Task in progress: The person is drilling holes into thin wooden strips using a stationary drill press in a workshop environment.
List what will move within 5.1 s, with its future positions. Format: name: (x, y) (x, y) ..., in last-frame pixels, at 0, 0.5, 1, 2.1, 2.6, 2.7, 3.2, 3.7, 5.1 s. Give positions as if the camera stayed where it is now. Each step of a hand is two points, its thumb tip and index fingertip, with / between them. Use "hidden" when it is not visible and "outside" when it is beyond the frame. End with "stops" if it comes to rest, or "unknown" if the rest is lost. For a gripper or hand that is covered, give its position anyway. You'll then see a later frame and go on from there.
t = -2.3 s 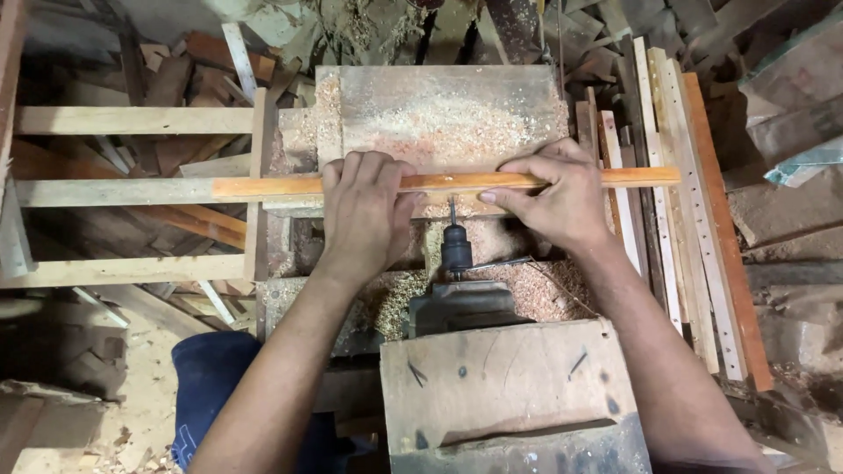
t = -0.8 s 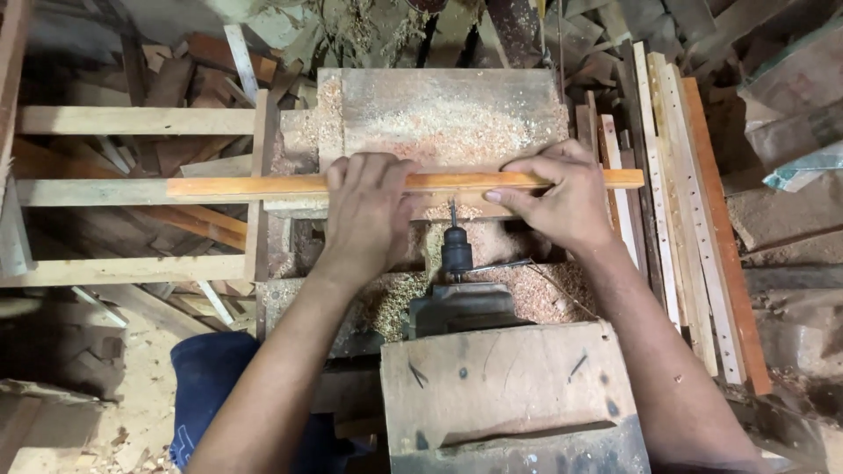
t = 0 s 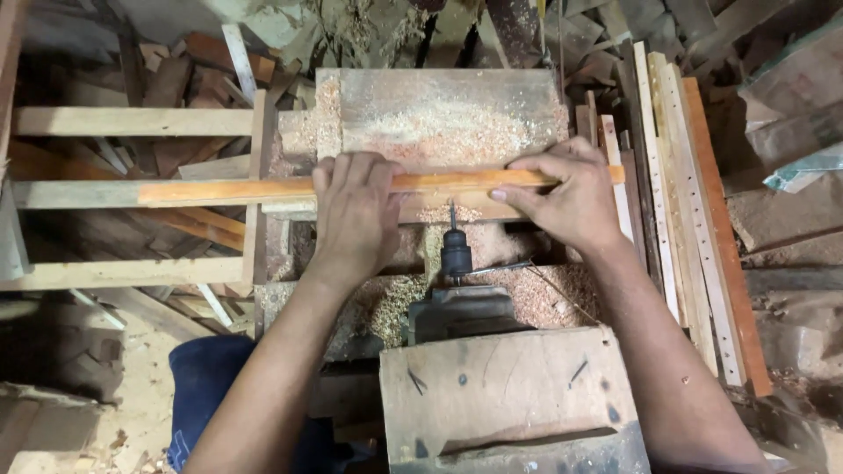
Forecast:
orange wooden strip: (382, 184) (371, 192) (349, 189) (317, 192) (303, 189) (303, 188) (296, 193) (283, 189) (259, 195)
left hand: (398, 201)/(398, 182) (422, 204)/(413, 186) (425, 206)/(419, 183) (422, 204)/(413, 184) (408, 202)/(400, 182) (401, 200)/(409, 187) (419, 203)/(411, 187) (428, 205)/(420, 184) (421, 202)/(417, 184)
right hand: (497, 191)/(510, 171) (486, 201)/(501, 179) (492, 200)/(505, 175) (488, 201)/(501, 176) (495, 194)/(507, 167) (494, 194)/(504, 171) (488, 201)/(498, 179) (482, 196)/(494, 174) (481, 200)/(489, 178)

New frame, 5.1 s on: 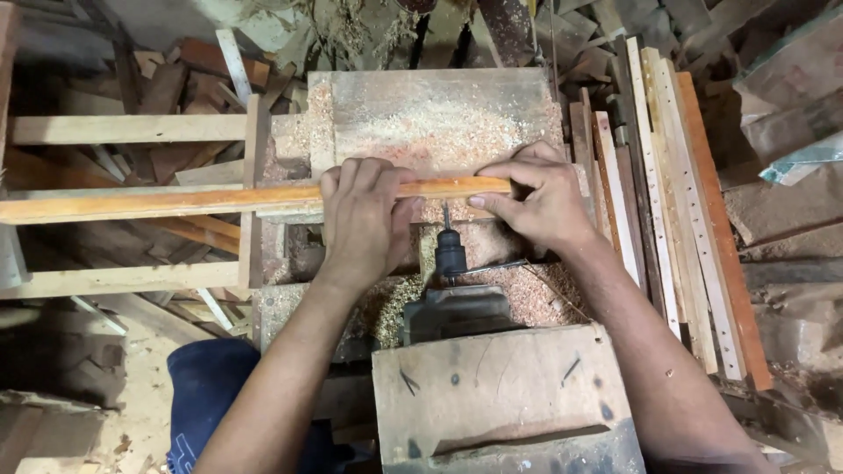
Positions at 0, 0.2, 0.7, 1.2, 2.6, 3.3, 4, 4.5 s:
orange wooden strip: (253, 199) (251, 203) (232, 196) (229, 204) (212, 211) (295, 185) (625, 177) (705, 186)
left hand: (415, 202)/(411, 185) (414, 208)/(408, 191) (411, 209)/(412, 180) (411, 203)/(412, 190) (412, 207)/(416, 190) (390, 214)/(397, 195) (618, 231)/(603, 210) (715, 278)/(700, 236)
right hand: (476, 199)/(483, 177) (472, 204)/(481, 183) (475, 198)/(480, 176) (476, 203)/(479, 183) (465, 203)/(461, 184) (485, 229)/(475, 189) (702, 325)/(703, 306) (709, 302)/(722, 281)

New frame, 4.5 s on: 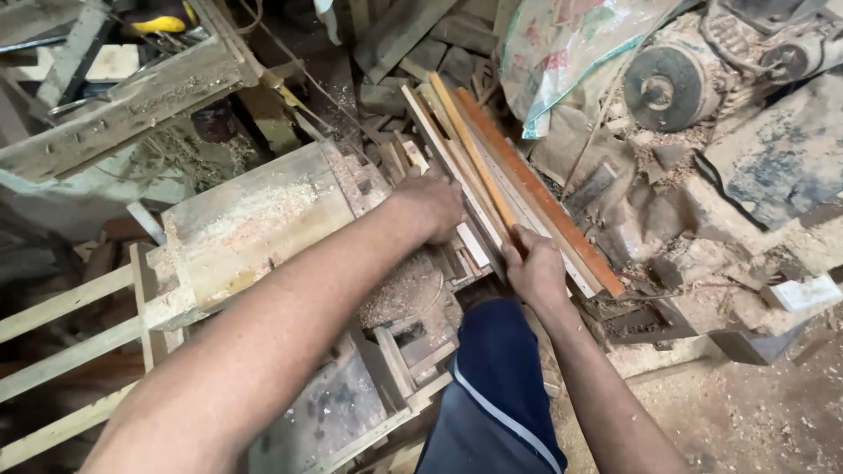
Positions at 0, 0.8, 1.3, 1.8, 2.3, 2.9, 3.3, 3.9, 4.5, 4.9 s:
orange wooden strip: (479, 165) (427, 150) stops
small wooden wedge: hidden hidden hidden (150, 367) (153, 382) (144, 371) (170, 348) (159, 350) (168, 343) (175, 341)
left hand: (458, 230)/(448, 206) (25, 395)/(56, 402) (225, 419)/(208, 408) (158, 380)/(162, 376) (145, 405)/(157, 400) (160, 394)/(172, 381) (174, 369)/(187, 361) (158, 368)/(167, 364) (172, 367)/(186, 362) (184, 364)/(194, 363)
right hand: (505, 246)/(512, 226) (81, 339)/(72, 307) (161, 369)/(166, 370) (145, 348)/(146, 347) (155, 377)/(166, 362) (124, 362)/(124, 343) (153, 351)/(157, 325) (156, 342)/(164, 323) (130, 344)/(135, 331) (164, 333)/(160, 320)

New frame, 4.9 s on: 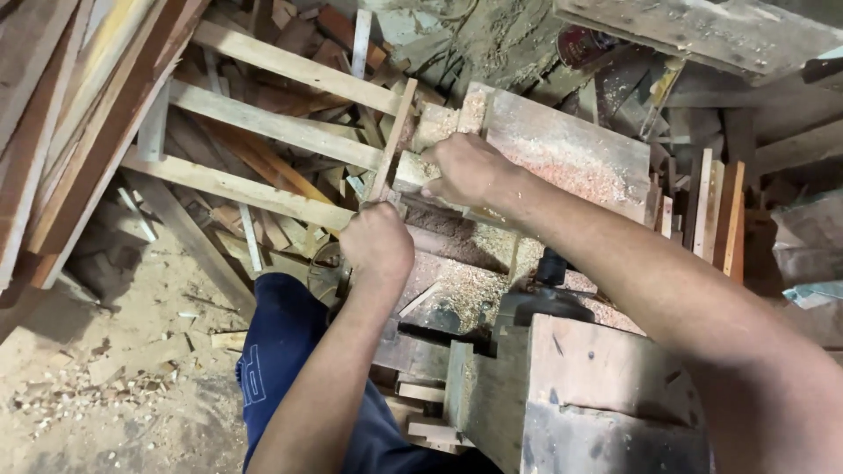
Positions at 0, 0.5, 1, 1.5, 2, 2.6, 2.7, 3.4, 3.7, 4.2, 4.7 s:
pale wooden strip: hidden hidden hidden hidden hidden outside outside outside (170, 178) (555, 185) (690, 237)
left hand: (386, 227)/(387, 232) (382, 226)/(386, 230) (379, 223)/(384, 226) (382, 222)/(388, 226) (384, 219)/(386, 226) (156, 219)/(154, 213) (50, 217)/(39, 216) outside (107, 253)/(60, 213) (409, 187)/(414, 159) (530, 207)/(537, 190)
right hand: (432, 203)/(427, 184) (428, 209)/(439, 192) (427, 179)/(432, 176) (421, 195)/(430, 181) (418, 196)/(425, 182) (229, 196)/(221, 166) (121, 174)/(115, 148) outside (119, 234)/(86, 188) (524, 207)/(514, 175) (630, 242)/(636, 213)

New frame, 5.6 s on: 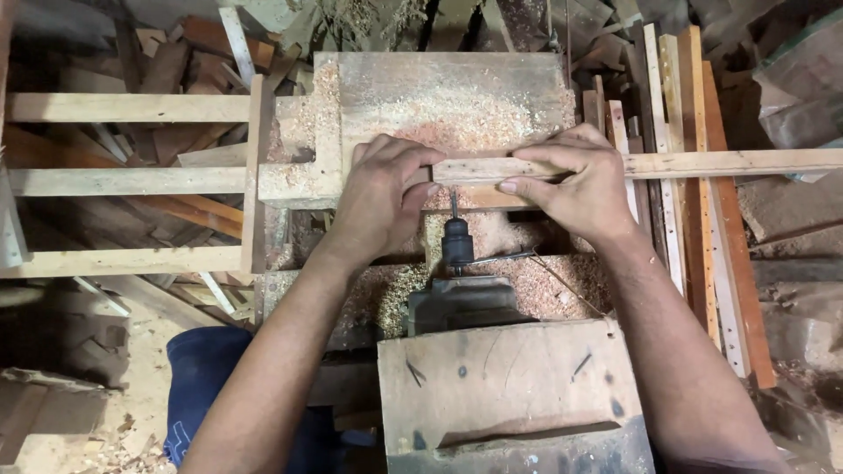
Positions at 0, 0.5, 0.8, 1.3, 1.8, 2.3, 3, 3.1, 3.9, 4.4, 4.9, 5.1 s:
pale wooden strip: (652, 166) (654, 170) (642, 167) (624, 166) (612, 162) (604, 167) (569, 159) (565, 157) (545, 161) (508, 164) (496, 167) (495, 168)
left hand: (434, 186)/(441, 162) (433, 191)/(442, 171) (434, 188)/(440, 160) (426, 190)/(427, 167) (412, 185)/(412, 158) (399, 192)/(405, 167) (378, 184)/(387, 161) (381, 187)/(388, 163) (383, 188)/(388, 165) (381, 186)/(384, 165) (423, 188)/(415, 162) (420, 189)/(412, 165)
right hand: (505, 185)/(514, 158) (504, 188)/(515, 164) (494, 185)/(504, 157) (486, 188)/(497, 160) (488, 187)/(496, 147) (510, 189)/(525, 156) (515, 178)/(527, 142) (516, 181)/(529, 147) (532, 183)/(545, 148) (528, 183)/(540, 154) (508, 185)/(520, 158) (507, 185)/(520, 158)

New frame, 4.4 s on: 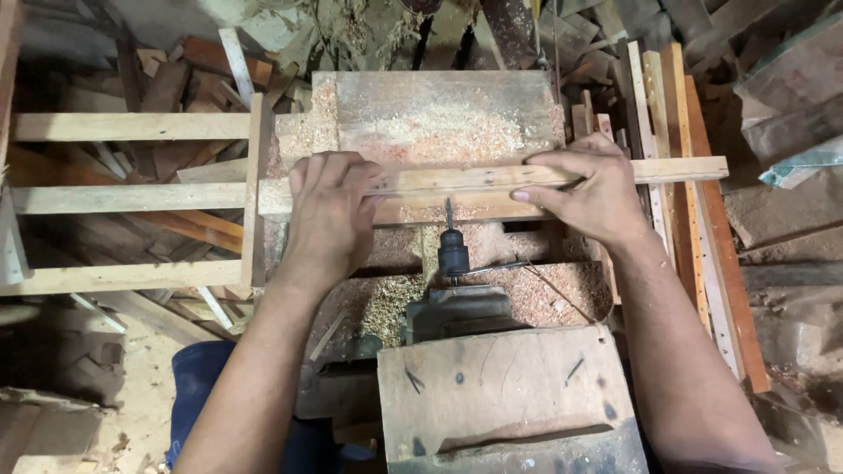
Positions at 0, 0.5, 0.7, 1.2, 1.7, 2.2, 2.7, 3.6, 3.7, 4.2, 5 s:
pale wooden strip: (501, 178) (489, 181) (488, 182) (484, 184) (471, 183) (465, 184) (445, 184) (423, 184) (422, 183) (415, 179) (396, 191)
left hand: (378, 200)/(380, 180) (418, 201)/(410, 176) (416, 202)/(408, 179) (412, 204)/(405, 182) (409, 203)/(403, 179) (403, 203)/(399, 182) (407, 204)/(400, 179) (413, 202)/(405, 176) (412, 203)/(405, 178) (407, 196)/(408, 171) (407, 204)/(408, 183)
right hand: (520, 196)/(531, 168) (501, 198)/(512, 172) (500, 198)/(512, 172) (505, 197)/(514, 168) (504, 198)/(515, 172) (505, 202)/(514, 169) (500, 201)/(514, 170) (506, 202)/(516, 172) (506, 202)/(516, 170) (499, 195)/(506, 170) (482, 205)/(491, 178)

